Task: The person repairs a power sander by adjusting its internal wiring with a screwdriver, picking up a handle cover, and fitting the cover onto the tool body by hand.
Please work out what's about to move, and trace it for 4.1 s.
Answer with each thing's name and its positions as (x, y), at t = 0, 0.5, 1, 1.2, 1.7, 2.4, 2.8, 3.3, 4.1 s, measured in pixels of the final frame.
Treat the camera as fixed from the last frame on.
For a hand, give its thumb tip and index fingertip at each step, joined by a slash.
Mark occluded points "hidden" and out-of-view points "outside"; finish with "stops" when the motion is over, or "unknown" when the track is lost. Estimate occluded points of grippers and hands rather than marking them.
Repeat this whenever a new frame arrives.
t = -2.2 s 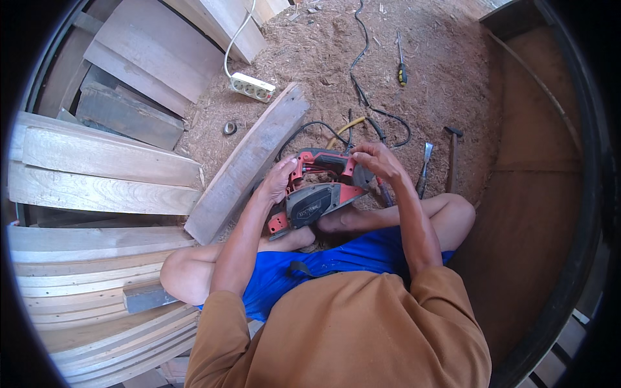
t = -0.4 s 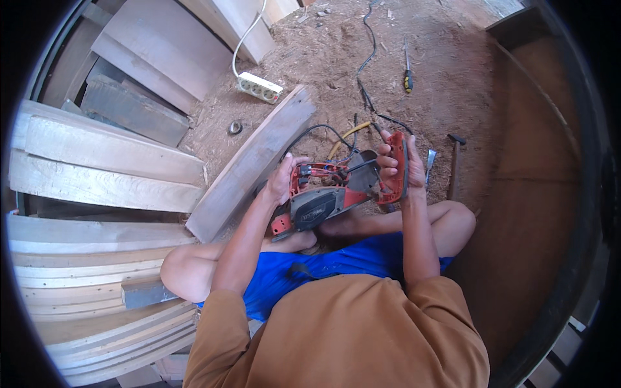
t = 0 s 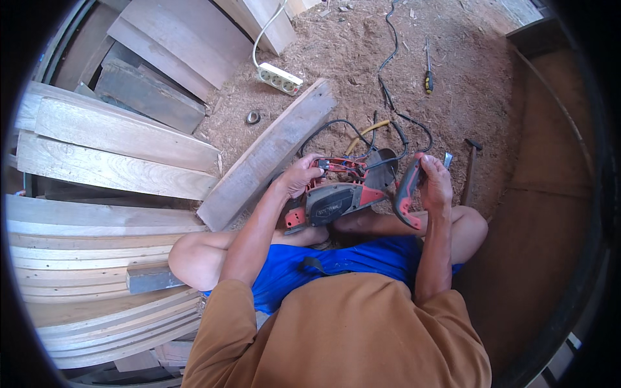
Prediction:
red and black handle cover: (407, 189) (389, 145) (371, 145) (359, 143) (352, 148) (349, 153) stops
left hand: (323, 168)/(328, 159) (325, 175)/(325, 160) (316, 159)/(327, 152) (313, 150)/(331, 150) (315, 151)/(330, 155) (313, 150)/(327, 156) (313, 151)/(327, 156) (320, 158)/(317, 154) (322, 161)/(317, 149)
right hand: (426, 158)/(424, 156) (417, 151)/(411, 144) (397, 150)/(390, 143) (386, 147)/(378, 140) (376, 147)/(370, 144) (373, 149)/(369, 153) (372, 151)/(368, 153) (370, 155)/(364, 151) (363, 166)/(365, 152)

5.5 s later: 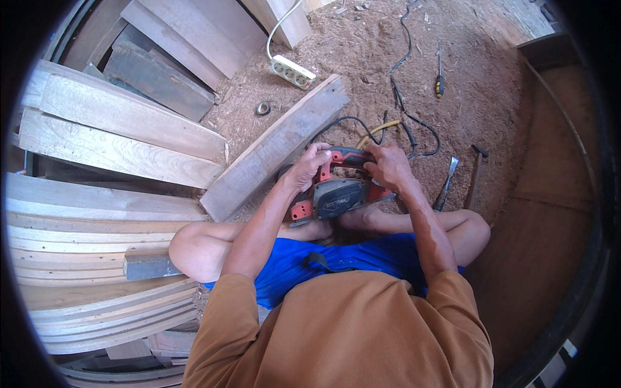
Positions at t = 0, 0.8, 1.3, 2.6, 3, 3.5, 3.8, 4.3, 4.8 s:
left hand: (329, 150)/(332, 148) (320, 138)/(334, 147) (314, 141)/(329, 147) (322, 149)/(328, 149) (322, 148)/(330, 150) (321, 140)/(332, 144) (318, 143)/(327, 144) (321, 148)/(327, 143) (320, 150)/(325, 142)
right hand: (368, 166)/(369, 154) (365, 167)/(367, 155) (366, 163)/(370, 154) (371, 146)/(370, 144) (374, 148)/(371, 147) (374, 139)/(372, 141) (370, 147)/(370, 148) (371, 150)/(372, 150) (370, 156)/(369, 153)

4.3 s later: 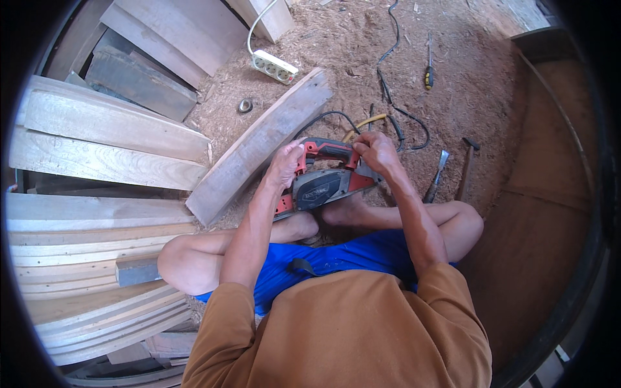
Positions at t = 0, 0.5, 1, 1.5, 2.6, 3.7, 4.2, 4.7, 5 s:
left hand: (304, 145)/(311, 139) (303, 146)/(309, 138) (303, 147)/(310, 140) (299, 150)/(306, 142) (305, 156)/(311, 145) (310, 161)/(313, 145) stops
right hand: (356, 145)/(358, 145) (355, 151)/(355, 148) (360, 155)/(362, 149) (354, 162)/(354, 158) (356, 166)/(358, 162) (358, 158)/(359, 159) (364, 168)/(362, 166) (359, 175)/(356, 172) (360, 173)/(360, 171)

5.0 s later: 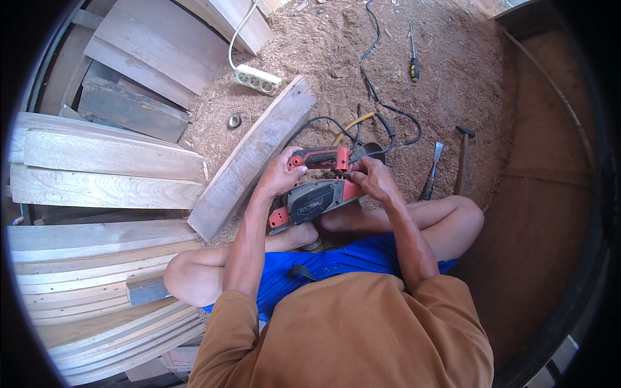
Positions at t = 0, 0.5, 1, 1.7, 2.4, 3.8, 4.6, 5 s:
right hand: (353, 175)/(353, 173) (350, 177)/(346, 174) (352, 178)/(347, 179) (349, 180)/(347, 180) (351, 178)/(355, 181) (348, 162)/(341, 153) (333, 164)/(331, 150) (323, 165)/(319, 150)

